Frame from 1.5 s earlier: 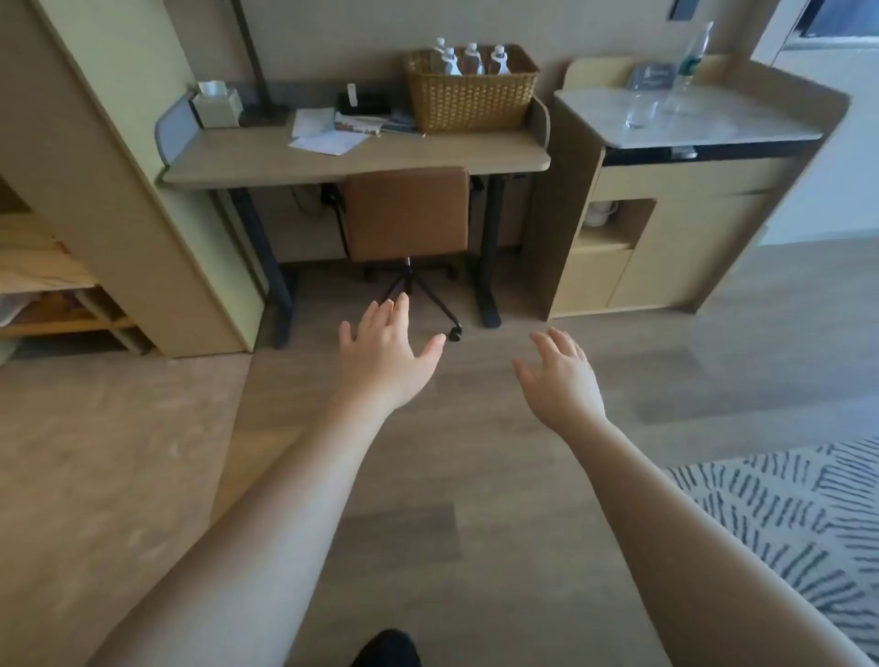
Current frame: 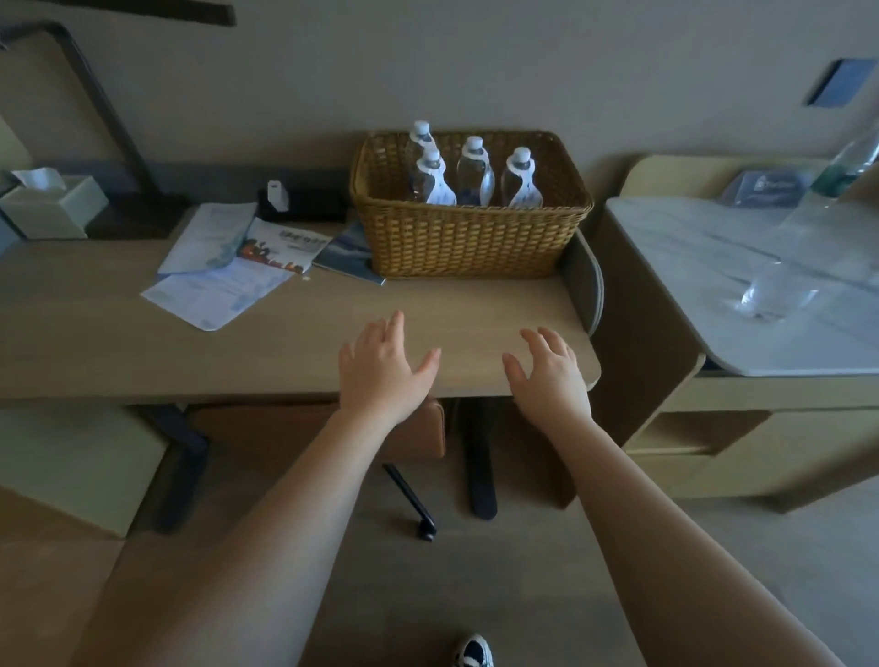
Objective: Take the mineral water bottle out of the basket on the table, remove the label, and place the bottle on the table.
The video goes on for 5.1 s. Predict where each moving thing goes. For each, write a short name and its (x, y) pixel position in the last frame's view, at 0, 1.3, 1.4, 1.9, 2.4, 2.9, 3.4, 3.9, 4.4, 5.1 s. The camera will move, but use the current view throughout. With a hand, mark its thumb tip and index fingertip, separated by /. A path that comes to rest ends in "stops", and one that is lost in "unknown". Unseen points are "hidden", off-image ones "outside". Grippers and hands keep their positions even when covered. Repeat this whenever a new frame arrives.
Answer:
clear water bottle with blue label: (431, 183) (431, 183) (433, 185) (426, 180) (351, 66) (253, 203) (240, 274) (238, 272) (251, 271) (251, 271)
clear water bottle with blue label: (474, 175) (474, 175) (469, 176) (470, 171) (414, 70) (311, 180) (292, 246) stops
white paper bottle neck tag: (438, 190) (438, 190) (441, 188) (434, 184) (360, 70) (264, 208) (253, 275) (266, 274) stops
white paper bottle neck tag: (485, 179) (485, 179) (475, 171) (476, 163) (419, 45) (305, 157) (285, 229) (285, 233) (312, 236) (312, 236)
left hand: (435, 344)/(397, 306) (455, 176)/(424, 158) (454, 182)/(426, 164) (443, 177)/(420, 161) (369, 56)/(333, 44) (276, 193)/(231, 177) (260, 262)/(221, 252) (268, 265)/(193, 238) (287, 167)/(245, 131) (447, 151)/(423, 126)
right hand: (508, 350)/(525, 327) (454, 160)/(487, 125) (453, 167)/(487, 133) (459, 165)/(478, 147) (403, 67)/(415, 42) (295, 184)/(301, 148) (274, 251)/(281, 214) (275, 256)/(284, 217) (318, 199)/(336, 166) (498, 165)/(543, 142)

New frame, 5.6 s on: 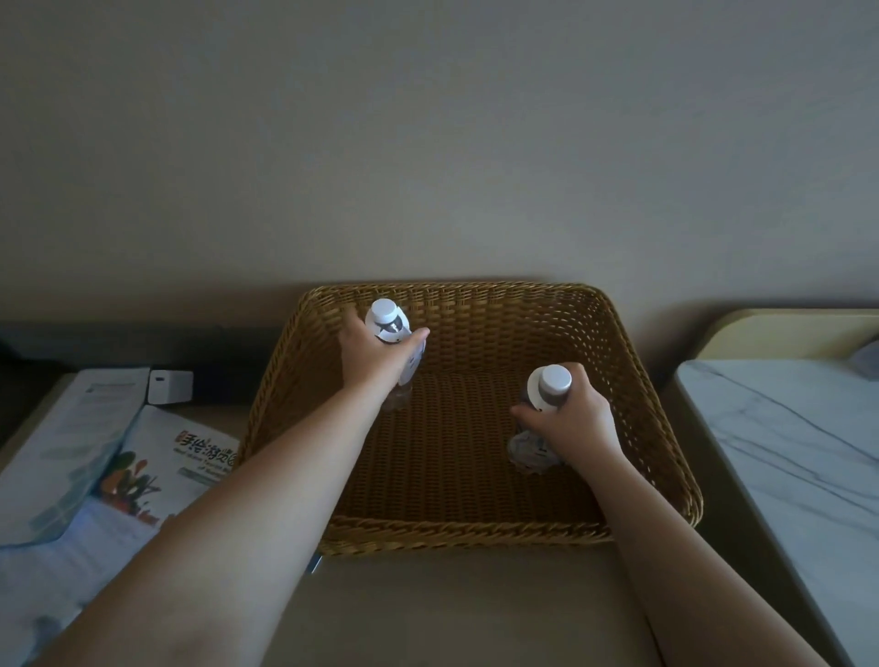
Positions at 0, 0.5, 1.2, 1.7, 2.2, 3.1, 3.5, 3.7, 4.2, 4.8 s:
clear water bottle with blue label: (393, 352) (380, 356) (20, 546) outside outside outside stops
clear water bottle with blue label: (541, 418) (538, 414) (310, 533) outside outside outside outside outside outside outside
white paper bottle neck tag: (409, 353) (399, 364) (58, 589) outside outside outside stops
white paper bottle neck tag: (543, 396) (540, 386) (366, 486) outside outside outside outside outside outside outside
left hand: (427, 329)/(355, 306) (403, 329)/(373, 318) (84, 486)/(34, 431) outside outside outside/(278, 666) outside outside outside/(381, 633) outside/(381, 641)
right hand: (513, 407)/(549, 370) (511, 396)/(547, 365) (279, 465)/(350, 395) outside/(286, 606) outside/(326, 602) outside/(359, 601) outside/(365, 655) outside/(390, 649) outside outside

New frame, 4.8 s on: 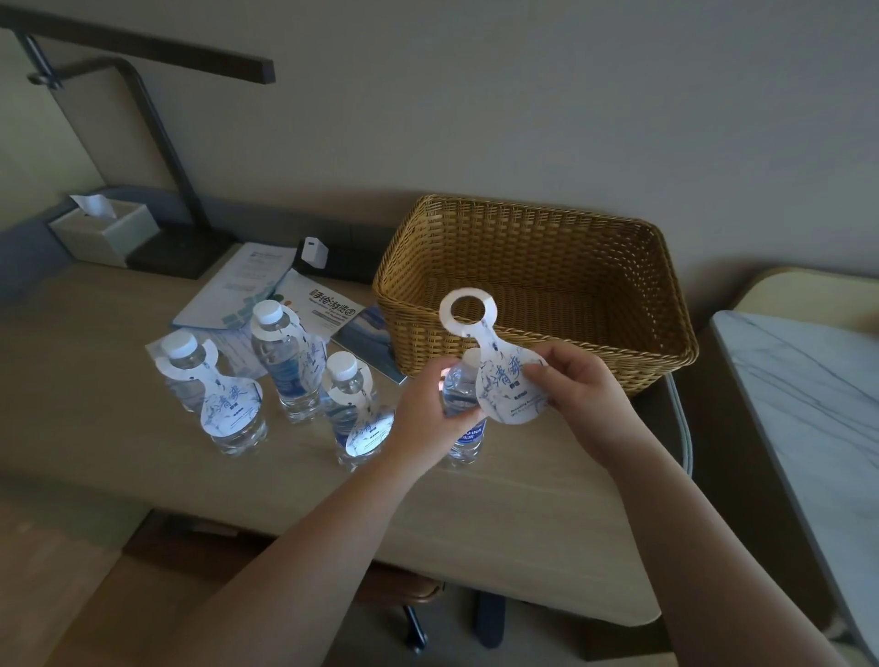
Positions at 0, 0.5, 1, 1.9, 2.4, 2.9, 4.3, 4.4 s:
clear water bottle with blue label: (350, 410) (350, 410) (350, 410) (350, 410) (350, 410) (345, 420) (403, 403) (403, 402)
white paper bottle neck tag: (367, 422) (367, 422) (367, 422) (367, 422) (367, 422) (379, 421) (609, 468) (607, 468)
white paper bottle neck tag: (500, 367) (577, 475) (591, 479) (619, 450) stops
left hand: (486, 410)/(464, 364) (488, 411)/(457, 368) (486, 410)/(457, 368) (415, 399)/(401, 367) (357, 412)/(320, 356) (362, 421)/(333, 365) (427, 409)/(388, 368) (427, 408)/(388, 368)
right hand: (524, 365)/(516, 369) (593, 471)/(590, 475) (560, 517)/(571, 482) (490, 450)/(488, 425) (358, 441)/(384, 363) (376, 396)/(374, 393) (627, 454)/(621, 447) (628, 454)/(623, 447)

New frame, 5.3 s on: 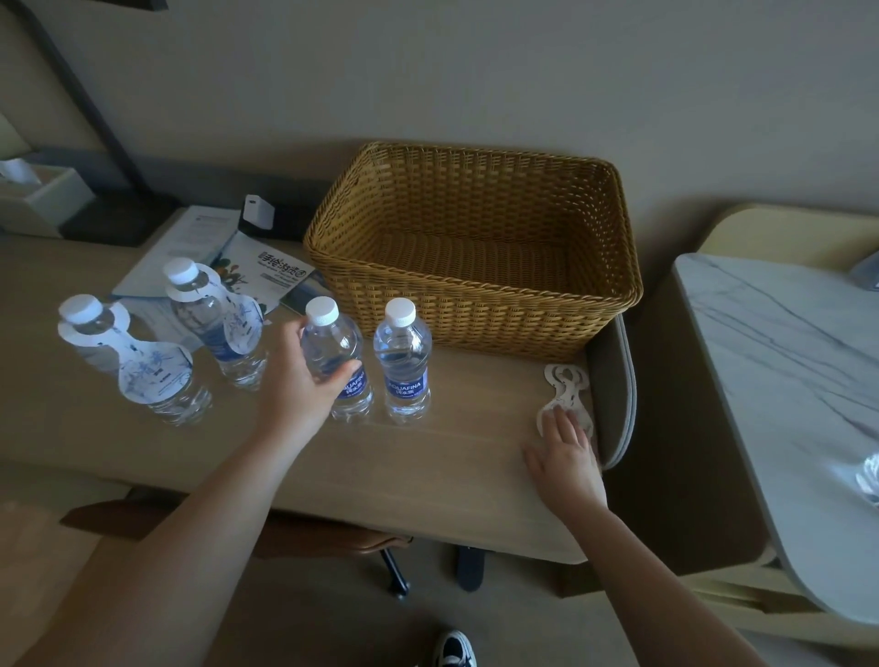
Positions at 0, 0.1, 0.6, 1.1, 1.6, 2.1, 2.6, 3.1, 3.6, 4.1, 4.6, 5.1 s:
clear water bottle with blue label: (133, 360) (133, 360) (133, 360) (133, 360) (135, 359) (140, 362) (194, 366) (239, 371) (251, 370) (257, 370) (255, 371) (212, 378)
white paper bottle neck tag: (146, 363) (146, 363) (146, 363) (146, 363) (131, 377) (102, 339) (237, 298) (487, 390) (544, 413) (554, 410) (526, 406) (526, 406)
left hand: (358, 363)/(318, 326) (360, 364)/(318, 324) (214, 412)/(185, 386) (102, 385)/(62, 347) (113, 354)/(101, 319) (132, 356)/(111, 317) (181, 367)/(162, 326) (232, 370)/(212, 330) (238, 374)/(225, 333) (241, 375)/(233, 333) (241, 375)/(228, 330) (203, 376)/(185, 333)
right hand: (526, 438)/(551, 404) (510, 438)/(531, 405) (325, 465)/(320, 432) (155, 391)/(163, 355) (149, 367)/(159, 365) (122, 319)/(122, 324) (271, 294)/(271, 292) (507, 382)/(509, 378) (559, 403)/(576, 399) (510, 434)/(551, 423) (483, 431)/(523, 404) (251, 369)/(258, 344)

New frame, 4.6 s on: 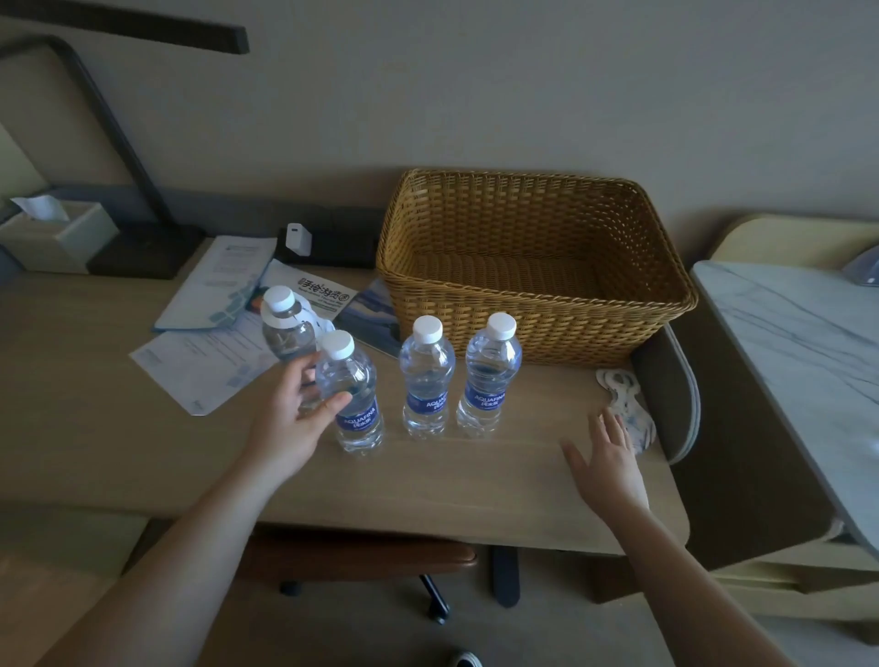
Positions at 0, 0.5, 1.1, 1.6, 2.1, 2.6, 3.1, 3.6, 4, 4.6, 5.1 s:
clear water bottle with blue label: (349, 393) (309, 403) (309, 403) (309, 403) (309, 403) (309, 403) (306, 404) (306, 404) (307, 405) (310, 401) (353, 415)
clear water bottle with blue label: (489, 374) (489, 374) (489, 374) (489, 374) (489, 374) (489, 374) (489, 374) (489, 374) (489, 374) (487, 371) (485, 393)
white paper bottle neck tag: (312, 322) (312, 322) (312, 322) (314, 315) (394, 267) (594, 385) (626, 415) stops
left hand: (348, 397)/(332, 354) (317, 400)/(296, 360) (248, 307)/(269, 306) (283, 334)/(274, 312) (298, 334)/(276, 314) (274, 342)/(266, 333) (312, 386)/(290, 364) (311, 391)/(290, 366) (312, 392)/(292, 369) (345, 395)/(302, 352) (389, 414)/(342, 366)
right hand: (564, 437)/(595, 408) (382, 389)/(381, 364) (318, 343)/(321, 318) (317, 305)/(315, 298) (406, 254)/(404, 250) (609, 377)/(610, 374) (643, 404)/(644, 404) (597, 439)/(610, 423) (579, 435)/(593, 418) (454, 374)/(496, 320) (458, 395)/(496, 344)

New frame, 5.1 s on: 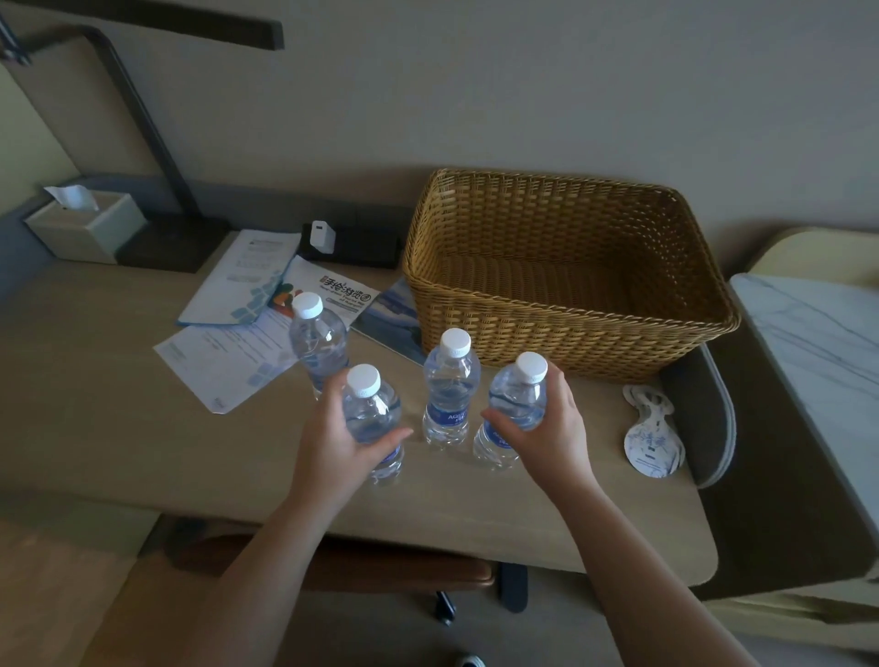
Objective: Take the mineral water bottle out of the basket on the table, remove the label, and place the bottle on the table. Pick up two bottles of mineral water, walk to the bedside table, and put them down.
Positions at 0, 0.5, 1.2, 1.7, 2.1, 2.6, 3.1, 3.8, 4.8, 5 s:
clear water bottle with blue label: (374, 425) (382, 429) (617, 586) outside outside outside hidden hidden hidden hidden
clear water bottle with blue label: (511, 410) (494, 454) outside outside hidden hidden hidden hidden hidden hidden
left hand: (412, 430)/(365, 376) (411, 441)/(374, 386) (667, 646)/(671, 548) outside outside unknown
right hand: (484, 412)/(525, 361) (455, 454)/(507, 406) outside outside unknown

